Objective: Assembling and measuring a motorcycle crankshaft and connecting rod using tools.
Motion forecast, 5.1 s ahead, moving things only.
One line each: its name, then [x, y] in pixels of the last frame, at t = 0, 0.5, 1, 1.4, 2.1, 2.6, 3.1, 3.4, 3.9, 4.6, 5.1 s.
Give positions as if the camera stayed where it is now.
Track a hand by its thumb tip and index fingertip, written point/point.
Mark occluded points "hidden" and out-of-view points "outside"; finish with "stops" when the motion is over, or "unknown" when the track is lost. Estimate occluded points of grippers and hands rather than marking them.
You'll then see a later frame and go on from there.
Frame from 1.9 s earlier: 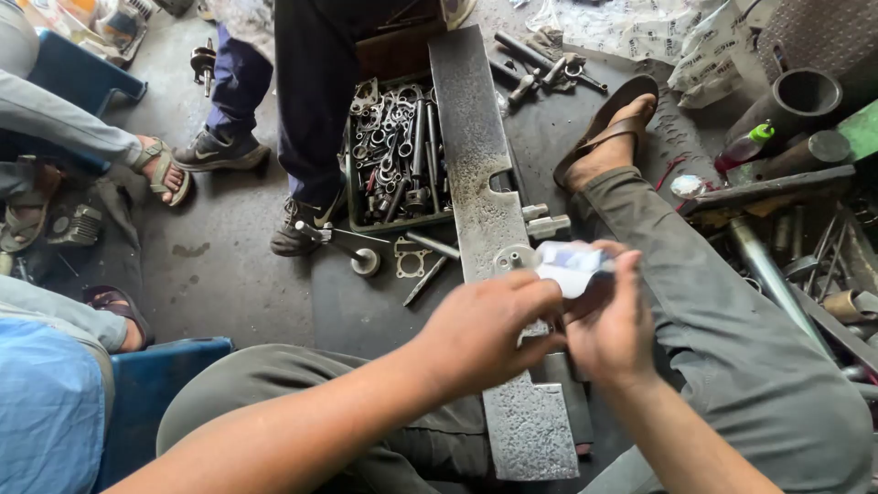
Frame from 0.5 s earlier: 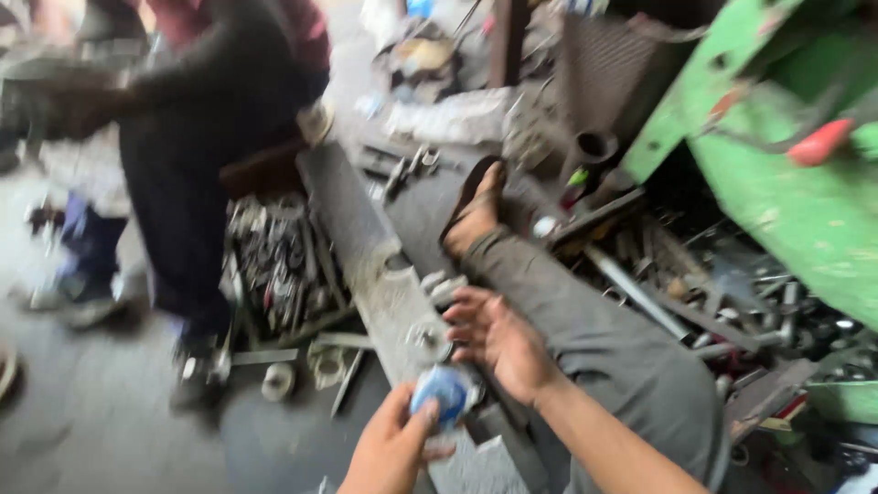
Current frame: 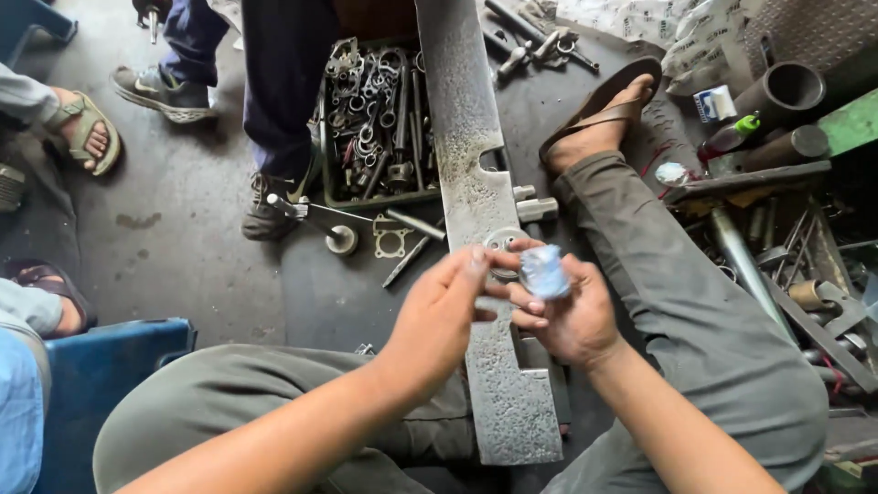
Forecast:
blue plastic wrapper: [543, 272] [521, 260] [512, 273] [528, 285] [523, 288] [545, 302] [546, 323] [504, 257] [505, 100] stops
steel ball bearing: [543, 273] [525, 275] [507, 276] [521, 291] [518, 294] [542, 308] [570, 344] [528, 272] [544, 221] [492, 235] [492, 235]
hollow steel tube: [416, 224] [416, 224] [416, 224] [416, 224] [416, 224] [416, 224] [416, 224] [416, 224] [416, 224] [399, 218] [391, 215]
large steel hammer with dark handle: [539, 220] [539, 220] [539, 220] [539, 220] [539, 220] [539, 220] [539, 220] [539, 220] [539, 220] [539, 220] [537, 255]
left hand: [482, 261]/[515, 277] [444, 233]/[494, 243] [490, 281]/[461, 242] [512, 313]/[511, 306] [507, 299]/[522, 298] [518, 339]/[525, 309] [549, 360]/[544, 332] [513, 284]/[513, 263] [503, 88]/[488, 52] [442, 187]/[439, 189] [409, 213]/[393, 224]
right hand: [560, 259]/[518, 250] [511, 258]/[509, 227] [514, 267]/[504, 249] [538, 271]/[522, 260] [525, 320]/[511, 265] [558, 261]/[546, 269] [523, 280]/[511, 293] [547, 265]/[533, 261] [562, 214]/[551, 205] [542, 218]/[535, 218] [529, 261]/[542, 248]

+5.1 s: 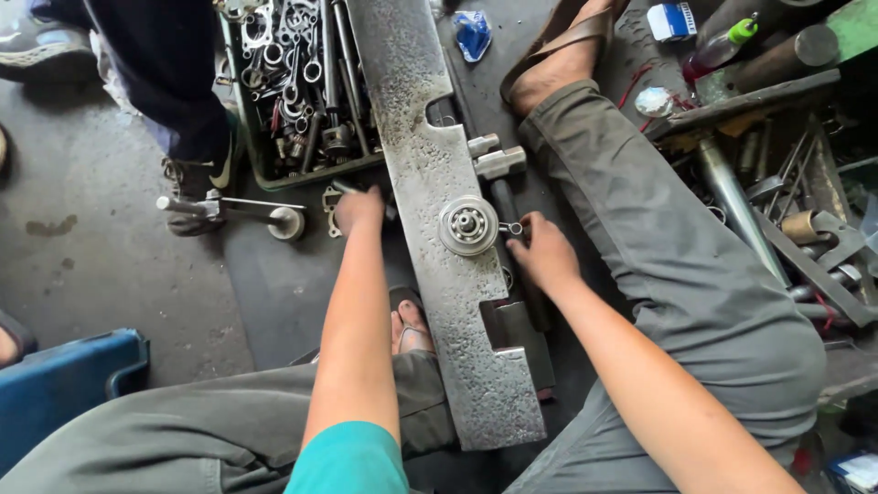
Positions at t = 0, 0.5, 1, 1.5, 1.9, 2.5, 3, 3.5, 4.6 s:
hollow steel tube: [354, 195] [351, 183] [349, 209] [361, 219] [402, 260] [457, 238] [450, 274] [476, 244] [466, 233]
large steel hammer with dark handle: [517, 240] [510, 201] [521, 237] [525, 247] [568, 259] outside [557, 478] hidden [594, 450]
left hand: [374, 189]/[359, 203] [361, 174]/[372, 187] [370, 207]/[375, 215] [393, 230]/[384, 217] [479, 212]/[456, 218] [511, 211]/[484, 231] [510, 227]/[506, 214] [530, 219]/[501, 237] [515, 211]/[503, 221]
right hand: [510, 236]/[524, 220] [509, 215]/[531, 184] [520, 257]/[538, 232] [505, 239]/[518, 224] [537, 214]/[551, 196] outside [486, 307]/[515, 268] [617, 9]/[587, 14] [552, 327]/[559, 284]

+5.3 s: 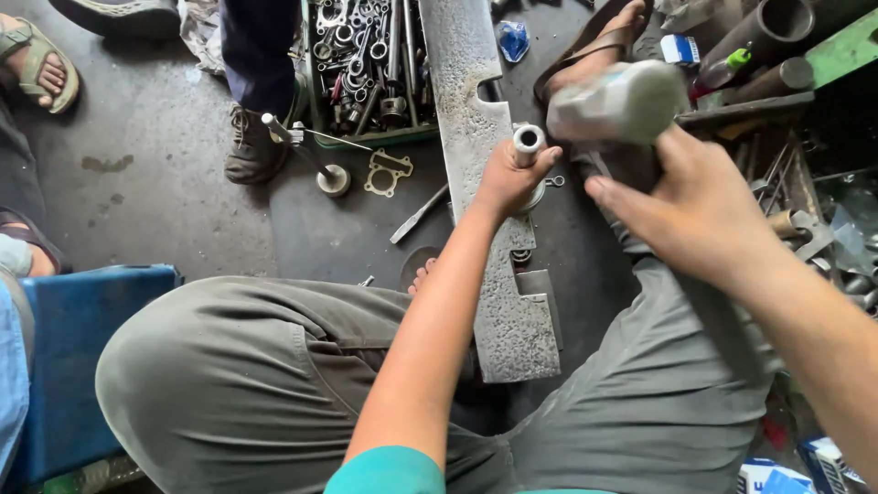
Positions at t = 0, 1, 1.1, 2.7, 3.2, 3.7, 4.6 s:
steel ball bearing: [511, 189] [511, 189] [511, 189] [511, 189] [513, 187] [503, 176] [489, 185]
crankshaft with connecting rod: [532, 193] [532, 193] [532, 193] [532, 193] [514, 191] [498, 181] [488, 188]
hollow steel tube: [527, 148] [498, 71] [454, 74] hidden [363, 194] stops
large steel hammer with dark handle: [665, 213] [583, 279] [572, 272] [521, 101] stops
left hand: [566, 160]/[547, 170] [547, 79]/[527, 96] [489, 69]/[483, 85] [527, 183]/[529, 149] [505, 196]/[517, 157] [476, 180]/[487, 163] [467, 199]/[458, 197]
right hand: [599, 187]/[609, 148] [561, 263]/[574, 222] [556, 251]/[564, 219] outside [553, 193]/[542, 174] [505, 172]/[497, 150] [484, 215]/[512, 167]

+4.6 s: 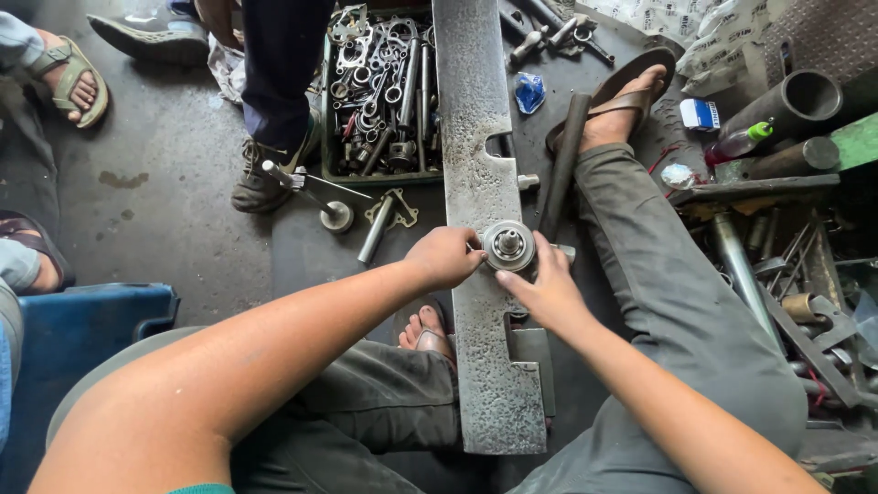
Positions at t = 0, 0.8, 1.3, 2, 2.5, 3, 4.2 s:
steel ball bearing: [509, 244] [498, 252] [496, 249] [496, 250] [496, 250] [500, 243] [489, 263]
crankshaft with connecting rod: [508, 247] [498, 249] [495, 247] [495, 247] [495, 247] [498, 245] [504, 270]
hollow steel tube: [376, 229] [376, 229] [376, 229] [376, 229] [376, 229] [376, 229] [386, 244]
smaller steel hammer with dark handle: [527, 181] [527, 181] [527, 181] [527, 181] [527, 181] [527, 181] [510, 188]
left hand: [483, 255]/[475, 250] [485, 261]/[473, 252] [486, 264]/[471, 252] [485, 263]/[469, 250] [485, 262]/[470, 251] [475, 262]/[470, 245] [385, 254]/[371, 253]
right hand: [500, 276]/[536, 227] [510, 273]/[507, 240] [511, 267]/[504, 239] [510, 271]/[497, 242] [511, 269]/[498, 240] [512, 266]/[515, 219] [516, 194]/[505, 182]

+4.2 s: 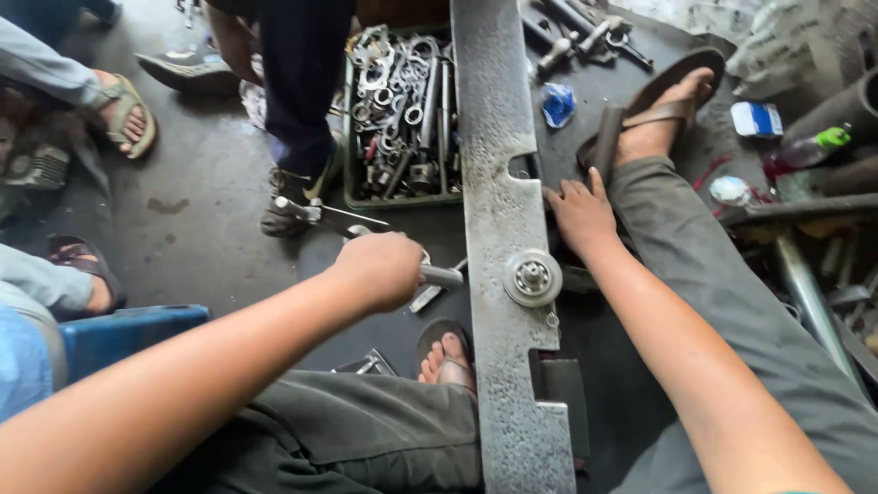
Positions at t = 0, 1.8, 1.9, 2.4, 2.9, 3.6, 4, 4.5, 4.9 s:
hollow steel tube: [418, 270] [554, 253] [556, 252] [553, 259] [558, 258] [555, 248] [553, 253] [549, 259] [557, 252]
smaller steel hammer with dark handle: [551, 196] outside [868, 444] [637, 371] [590, 337] [615, 258] [605, 301] [597, 307] outside
left hand: [418, 281]/[404, 279] [580, 272]/[554, 288] [582, 272]/[558, 286] [580, 277]/[570, 284] [582, 273]/[561, 285] [579, 266]/[561, 283] [580, 267]/[563, 279] [578, 270]/[569, 275] [579, 270]/[561, 281]
right hand: [559, 201]/[547, 188] outside outside [599, 406]/[700, 316] [548, 379]/[647, 301] [562, 293]/[572, 260] [590, 329]/[613, 299] [586, 329]/[608, 295] outside/[839, 411]

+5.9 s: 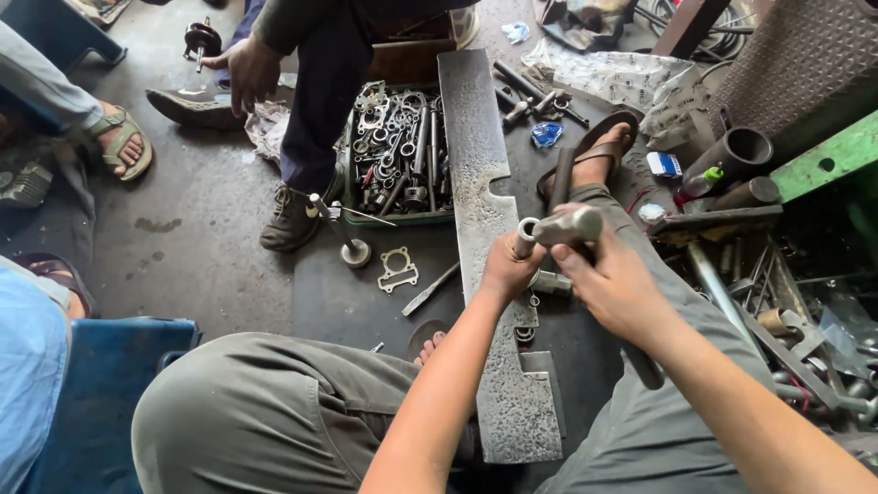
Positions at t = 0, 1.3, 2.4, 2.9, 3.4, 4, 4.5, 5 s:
hollow steel tube: [525, 239] [526, 237] [519, 239] [520, 242] [519, 255] [524, 234] [518, 235] [440, 222]
smaller steel hammer with dark handle: [593, 268] [593, 230] [590, 223] [599, 212] [565, 245] [768, 177] [602, 265] [560, 318]
left hand: [545, 246]/[535, 253] [546, 243]/[530, 255] [539, 246]/[524, 258] [539, 249]/[525, 261] [543, 253]/[532, 265] [558, 229]/[540, 243] [552, 237]/[539, 248] [455, 190]/[451, 201]
right hand: [555, 255]/[561, 234] [568, 221]/[563, 203] [568, 217]/[566, 206] [589, 210]/[572, 225] [553, 251]/[567, 241] [798, 180]/[695, 186] [570, 263]/[588, 274] [550, 330]/[560, 306]

